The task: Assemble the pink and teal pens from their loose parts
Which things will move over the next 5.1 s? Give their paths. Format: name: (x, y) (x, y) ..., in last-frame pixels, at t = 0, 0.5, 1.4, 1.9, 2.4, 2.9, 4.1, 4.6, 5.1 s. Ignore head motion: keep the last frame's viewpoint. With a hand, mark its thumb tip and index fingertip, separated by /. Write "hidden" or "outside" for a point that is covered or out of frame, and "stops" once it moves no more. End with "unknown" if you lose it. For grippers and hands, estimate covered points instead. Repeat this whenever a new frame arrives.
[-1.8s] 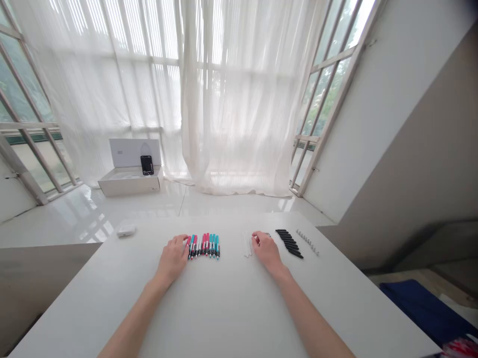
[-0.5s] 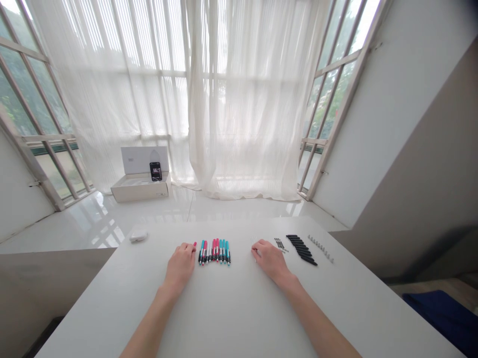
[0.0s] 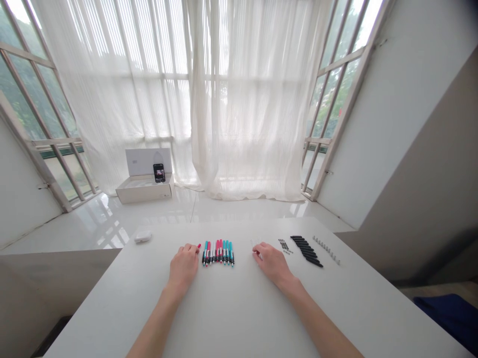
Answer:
pink pen barrel: (198, 249) (198, 248) (195, 249) (219, 258) (246, 296) (244, 291) (232, 286) (232, 274) hidden
thin pen refill: hidden (252, 253) (250, 257) (251, 267) (245, 282) hidden (241, 274) (247, 257) (248, 254)
left hand: (193, 256)/(198, 257) (194, 256)/(198, 257) (189, 255)/(194, 250) (218, 262)/(223, 260) (250, 305)/(245, 301) (246, 295)/(246, 290) (227, 284)/(228, 287) (235, 272)/(236, 272) (234, 269)/(237, 272)
right hand: (257, 254)/(253, 256) (256, 255)/(251, 255) (260, 263)/(256, 266) (262, 275)/(260, 279) (252, 284)/(255, 294) (251, 282)/(251, 295) (250, 273)/(250, 283) (246, 248)/(245, 259) (249, 247)/(246, 257)

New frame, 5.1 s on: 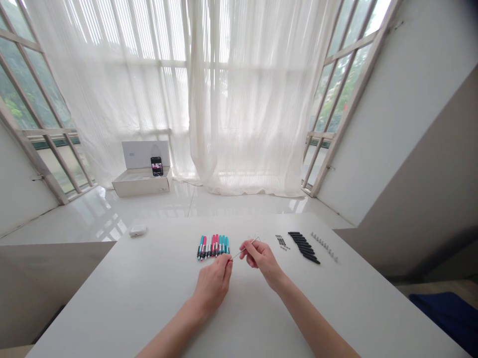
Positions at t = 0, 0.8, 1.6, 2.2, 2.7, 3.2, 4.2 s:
pink pen barrel: hidden hidden (226, 264) (228, 275) (227, 281) (228, 281) (233, 265)
thin pen refill: (244, 250) (239, 256) (239, 258) (242, 257) (243, 257) (242, 257) (238, 259)
left hand: (229, 264)/(232, 267) (230, 264)/(231, 271) (234, 266)/(234, 267) (235, 260)/(241, 272) stops
right hand: (245, 242)/(241, 253) (235, 256)/(236, 259) (238, 253)/(240, 255) (240, 248)/(243, 256) (238, 251)/(246, 260) (239, 250)/(246, 261) (239, 258)/(239, 265)

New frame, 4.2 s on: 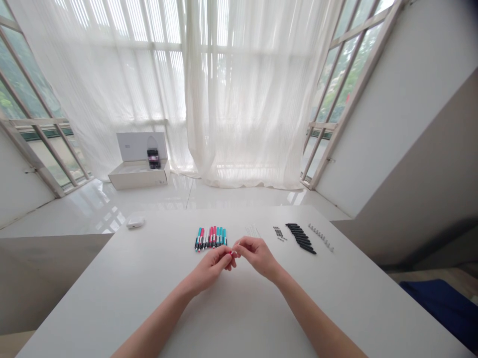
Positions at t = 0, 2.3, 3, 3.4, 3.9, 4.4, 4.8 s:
right hand: (235, 249)/(236, 255) (245, 250)/(245, 252) (233, 256)/(232, 259) (238, 252)/(237, 255) (240, 253)/(239, 256) (276, 240)/(277, 245) (305, 249)/(303, 248)

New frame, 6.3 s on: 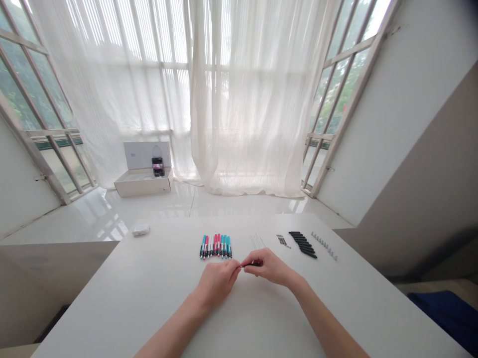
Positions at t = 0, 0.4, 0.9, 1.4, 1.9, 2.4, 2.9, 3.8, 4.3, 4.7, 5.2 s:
black pen grip: (253, 264) (243, 267) (243, 262) (240, 265) (240, 266) (240, 266) (242, 263) (240, 266) (240, 266) (249, 267) (251, 267)
left hand: (236, 269)/(238, 273) (240, 272)/(239, 277) (236, 267)/(236, 273) (237, 271)/(236, 270) (236, 271)/(235, 272) (237, 271)/(237, 269) (235, 267)/(236, 271) (237, 270)/(236, 269) (236, 270)/(235, 269) (236, 272)/(234, 274) (241, 278)/(239, 278)
right hand: (246, 271)/(244, 271) (242, 271)/(246, 271) (248, 266)/(249, 264) (246, 266)/(249, 269) (246, 262)/(252, 273) (246, 265)/(248, 271) (246, 266)/(246, 266) (245, 263)/(248, 273) (244, 267)/(244, 269) (244, 265)/(244, 267) (338, 237)/(340, 242)

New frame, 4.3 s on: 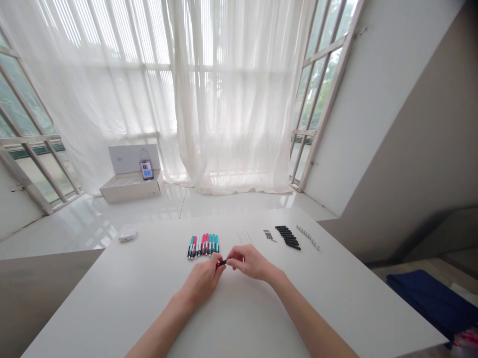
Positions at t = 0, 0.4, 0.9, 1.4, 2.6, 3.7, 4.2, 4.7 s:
pink pen barrel: (217, 266) (218, 268) (220, 271) hidden (236, 261) (237, 265) hidden hidden
black pen grip: (223, 263) (223, 265) (228, 269) (226, 268) (244, 255) stops
silver pen tip: (318, 249) (318, 249) (316, 246) (315, 244) (254, 237) (248, 253) stops
left hand: (222, 267)/(222, 266) (221, 269)/(220, 271) (226, 275)/(225, 275) (222, 272)/(224, 275) (243, 260)/(247, 257) (242, 263)/(247, 262) stops
right hand: (230, 264)/(230, 266) (229, 262)/(230, 264) (318, 228)/(321, 232) (313, 244)/(317, 249) (255, 235)/(255, 237) (249, 255)/(249, 257) (248, 252)/(254, 265) (250, 253)/(252, 258)

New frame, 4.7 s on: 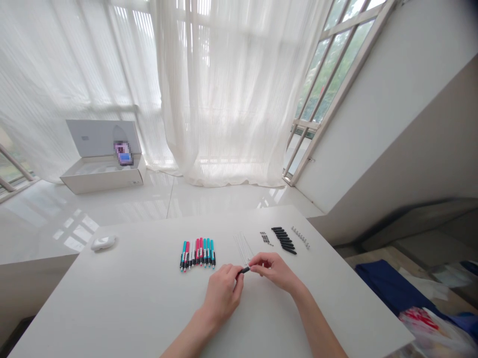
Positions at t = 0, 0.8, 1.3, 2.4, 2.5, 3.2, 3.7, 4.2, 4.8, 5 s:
pink pen barrel: hidden hidden (237, 288) (249, 290) (249, 290) (172, 261) (119, 264) (120, 268) stops
black pen grip: (245, 271) (244, 267) (245, 266) (253, 267) (253, 267) (174, 239) (123, 251) stops
silver pen tip: (249, 266) (249, 263) (247, 257) (254, 258) (255, 257) (175, 229) (126, 244) stops
teal pen barrel: (183, 255) (183, 255) (183, 255) (183, 255) (183, 255) (183, 255) (183, 255) (182, 256) (173, 253) (172, 252)
left hand: (241, 277)/(246, 275) (239, 274)/(246, 271) (248, 273)/(254, 273) (258, 292)/(253, 288) (257, 289)/(254, 287) (178, 258)/(175, 254) (122, 263)/(118, 262) (183, 254)/(183, 254) (174, 255)/(175, 256) (172, 253)/(173, 252)
right hand: (251, 267)/(251, 269) (249, 260)/(253, 271) (247, 256)/(244, 262) (253, 254)/(252, 262) (253, 254)/(253, 262) (263, 246)/(257, 252) (258, 250)/(253, 255) (260, 249)/(255, 254) (255, 250)/(254, 254) (254, 250)/(254, 257)

